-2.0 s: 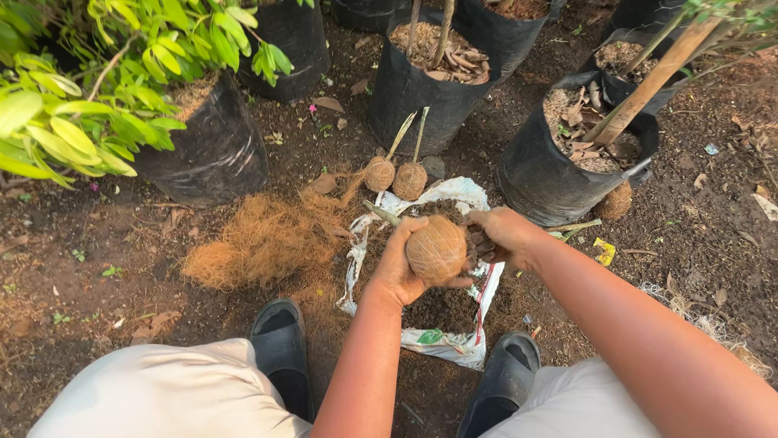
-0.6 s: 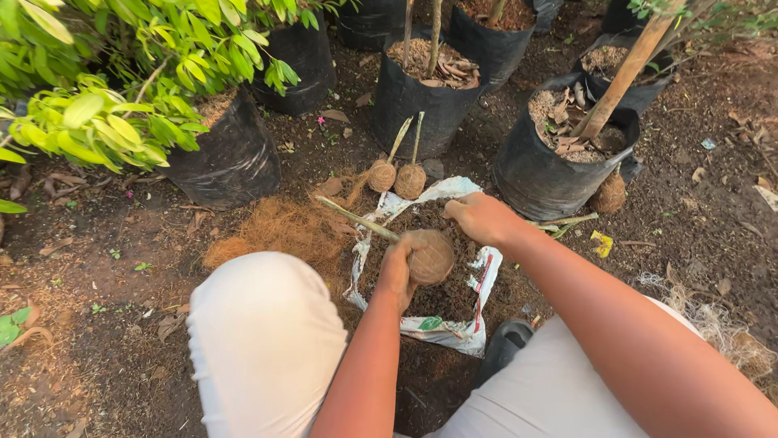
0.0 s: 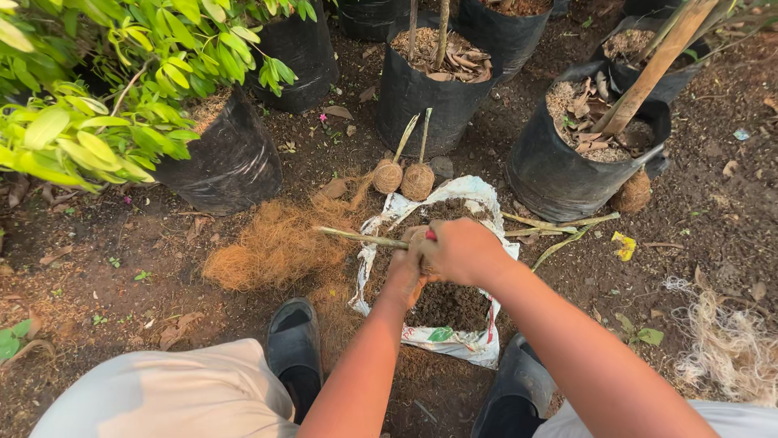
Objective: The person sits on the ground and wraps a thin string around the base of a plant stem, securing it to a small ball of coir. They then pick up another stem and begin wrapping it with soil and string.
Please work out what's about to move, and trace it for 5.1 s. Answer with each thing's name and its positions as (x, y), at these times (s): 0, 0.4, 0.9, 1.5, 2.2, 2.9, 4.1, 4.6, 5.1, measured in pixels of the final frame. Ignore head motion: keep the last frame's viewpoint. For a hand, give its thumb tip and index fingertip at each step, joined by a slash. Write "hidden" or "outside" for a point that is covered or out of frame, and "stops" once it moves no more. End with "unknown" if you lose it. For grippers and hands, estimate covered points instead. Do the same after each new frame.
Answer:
coir ball with plant stem: (419, 247) (422, 241) (419, 228) (397, 211) (413, 215) (448, 259) (429, 227) (411, 209) (423, 226)
red spool of thin string: (430, 235) (408, 261) (404, 269) (410, 271) hidden hidden (413, 278) (428, 263) hidden
left hand: (425, 239)/(423, 231) (407, 234)/(413, 228) (406, 219)/(413, 221) (379, 196)/(395, 196) (391, 199)/(408, 196) (444, 255)/(442, 232) (424, 218)/(437, 219) (402, 205)/(415, 197) (407, 226)/(424, 203)
right hand: (424, 244)/(439, 248) (412, 272)/(427, 266) (406, 276)/(421, 268) (398, 282)/(415, 286) (447, 236)/(467, 255) (474, 222)/(491, 232) (410, 286)/(427, 278) (410, 276)/(419, 281) (449, 242)/(459, 259)

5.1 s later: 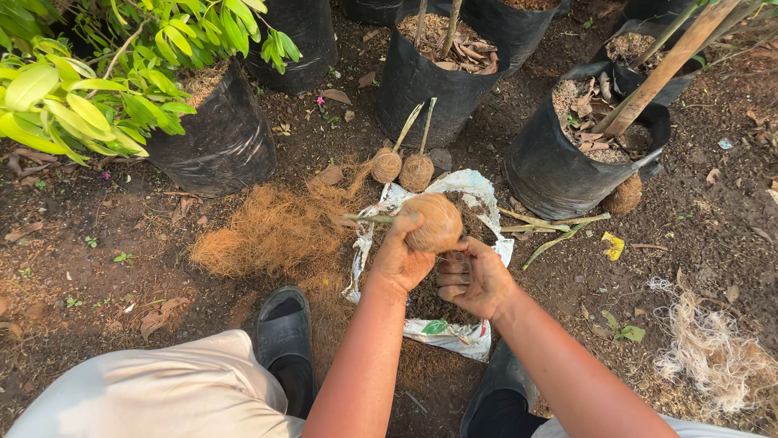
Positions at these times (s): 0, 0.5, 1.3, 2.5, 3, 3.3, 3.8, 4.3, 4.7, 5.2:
coir ball with plant stem: (432, 223) (442, 259) (429, 262) (424, 239) (407, 222) (415, 225) (417, 224) (397, 213) (378, 204) (422, 240)
red spool of thin string: hidden hidden hidden (444, 216) (410, 265) (423, 251) (414, 265) (401, 282) (428, 259) (459, 233)
left hand: (417, 222)/(432, 200) (445, 268)/(454, 249) (434, 268)/(425, 242) (450, 258)/(437, 223) (423, 236)/(401, 202) (418, 235)/(393, 213) (416, 223)/(412, 207) (398, 204)/(408, 200) (361, 195)/(377, 187) (409, 231)/(439, 214)
right hand: (454, 240)/(465, 258) (462, 232)/(464, 250) (435, 225)/(439, 233) (436, 225)/(448, 224) (407, 275)/(420, 268) (419, 258)/(427, 250) (414, 272)/(426, 265) (395, 292)/(398, 274) (433, 257)/(452, 275) (455, 227)/(475, 240)

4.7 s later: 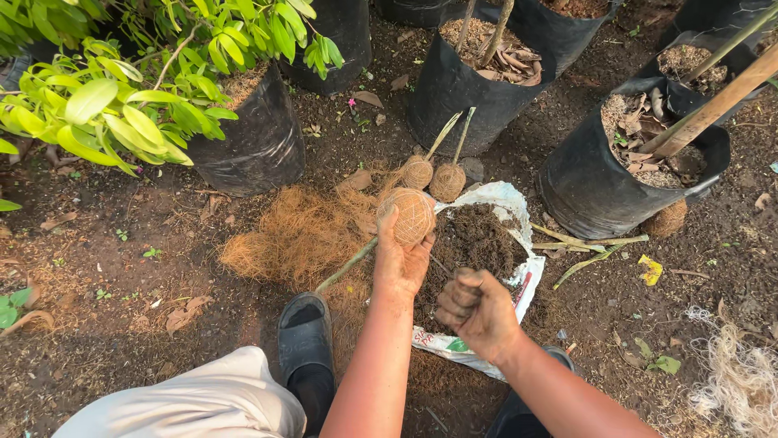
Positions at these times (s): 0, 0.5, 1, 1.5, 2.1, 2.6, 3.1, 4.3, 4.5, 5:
coir ball with plant stem: (407, 217) (452, 257) (481, 286) (448, 254) (426, 240) (374, 209) (435, 236) (460, 242) (460, 244) (465, 249)
red spool of thin string: (457, 277) (490, 252) (520, 228) (482, 251) (439, 293) (437, 317) (504, 254) (489, 261) stops
left hand: (391, 207)/(407, 198) (441, 249)/(470, 231) (481, 303)/(494, 266) (466, 271)/(440, 237) (432, 239)/(438, 232) (361, 204)/(371, 198) (441, 240)/(427, 213) (476, 266)/(449, 213) (462, 263)/(442, 214) (477, 281)/(448, 220)
right hand: (463, 275)/(481, 295) (484, 243)/(504, 258) (513, 235)/(515, 229) (478, 260)/(488, 258) (440, 301)/(451, 292) (439, 324)/(444, 317) (507, 229)/(501, 243) (495, 268)/(488, 240) (492, 269)/(492, 246) (490, 278)/(489, 257)

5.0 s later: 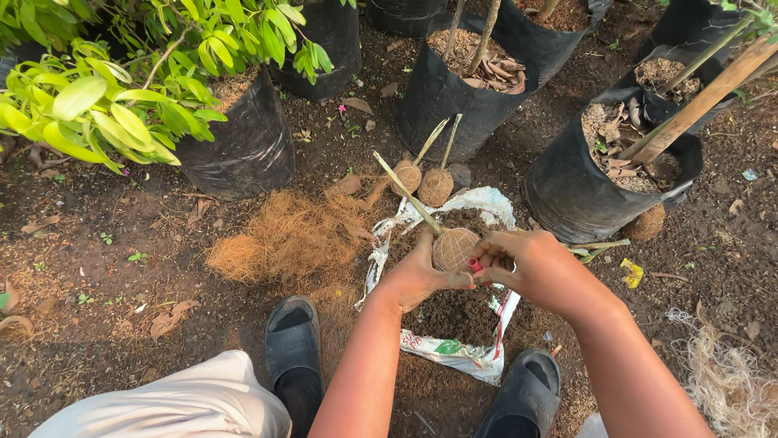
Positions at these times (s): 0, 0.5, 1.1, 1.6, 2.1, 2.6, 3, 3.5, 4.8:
coir ball with plant stem: (456, 251) (455, 252) (442, 250) (422, 218) (430, 228) (442, 241) (463, 241) (476, 264) (406, 226)
red spool of thin string: (475, 265) (493, 245) (476, 231) (456, 256) (436, 282) (473, 242) (498, 232) (523, 199) (433, 286)
left hand: (468, 282)/(440, 222) (461, 270)/(453, 232) (430, 251)/(455, 224) (403, 212)/(422, 196) (439, 228)/(426, 217) (466, 251)/(446, 224) (485, 263)/(472, 221) (478, 283)/(485, 236) (420, 224)/(409, 210)
right hand: (480, 278)/(479, 257) (489, 257)/(475, 250) (493, 227)/(492, 245) (448, 255)/(452, 251) (442, 296)/(446, 285) (468, 265)/(452, 237) (499, 259)/(513, 242) (492, 237)/(533, 214) (424, 286)/(433, 287)

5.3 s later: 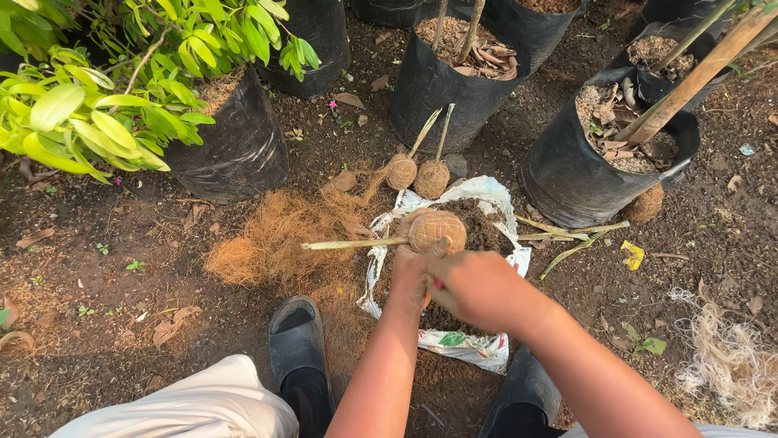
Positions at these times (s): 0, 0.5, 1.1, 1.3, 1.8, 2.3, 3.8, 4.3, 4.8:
coir ball with plant stem: (436, 235) (474, 260) (471, 263) (467, 258) (438, 227) (427, 218) (470, 265) (464, 258) (447, 245)
red spool of thin string: (436, 283) (500, 212) (519, 202) (517, 198) (479, 231) (444, 262) (518, 207) (520, 194) (503, 207)
left hand: (446, 240)/(425, 215) (478, 262)/(474, 232) (482, 266)/(473, 234) (471, 264)/(473, 228) (434, 228)/(445, 208) (408, 211)/(430, 200) (473, 260)/(475, 237) (457, 250)/(468, 228) (421, 228)/(455, 212)
right hand: (436, 288)/(438, 278) (483, 215)/(499, 219) (501, 203)/(514, 213) (496, 195)/(502, 218) (476, 223)/(472, 237) (439, 267)/(447, 253) (539, 168)/(531, 220) (507, 193)/(524, 214) (488, 204)/(504, 228)

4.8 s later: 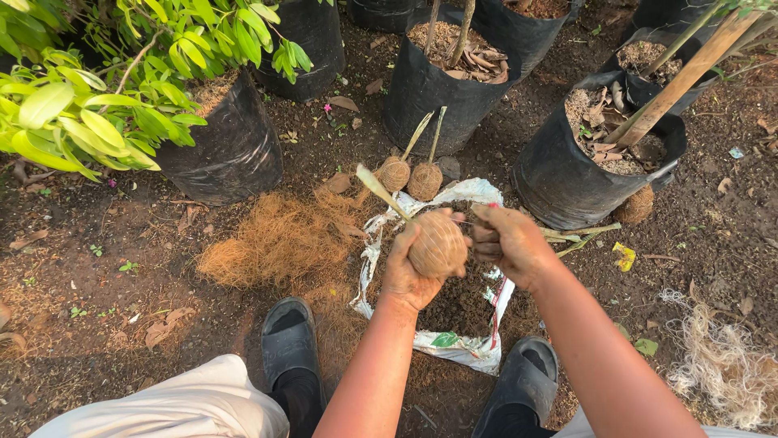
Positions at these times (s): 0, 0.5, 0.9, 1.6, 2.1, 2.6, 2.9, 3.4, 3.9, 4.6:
coir ball with plant stem: (436, 245) (420, 231) (427, 231) (429, 254) (462, 266) (457, 270) (453, 264) (419, 224) (411, 232) (393, 226)
red spool of thin string: (492, 207) (452, 248) (442, 260) (451, 246) (477, 210) (497, 200) (485, 218) (470, 242) (457, 243) (464, 244)
left hand: (411, 228)/(445, 212) (415, 222)/(414, 217) (427, 224)/(400, 211) (422, 237)/(434, 232) (458, 247)/(463, 242) (457, 264)/(459, 238) (442, 252)/(453, 232) (417, 221)/(420, 201) (437, 240)/(404, 214) (381, 223)/(388, 209)
right hand: (478, 204)/(494, 228) (441, 252)/(441, 269) (432, 266)/(433, 259) (438, 256)/(449, 259) (463, 213)/(472, 224) (480, 197)/(479, 218) (477, 202)/(488, 221) (456, 240)/(456, 257) (445, 245)/(455, 254) (450, 247)/(452, 259)

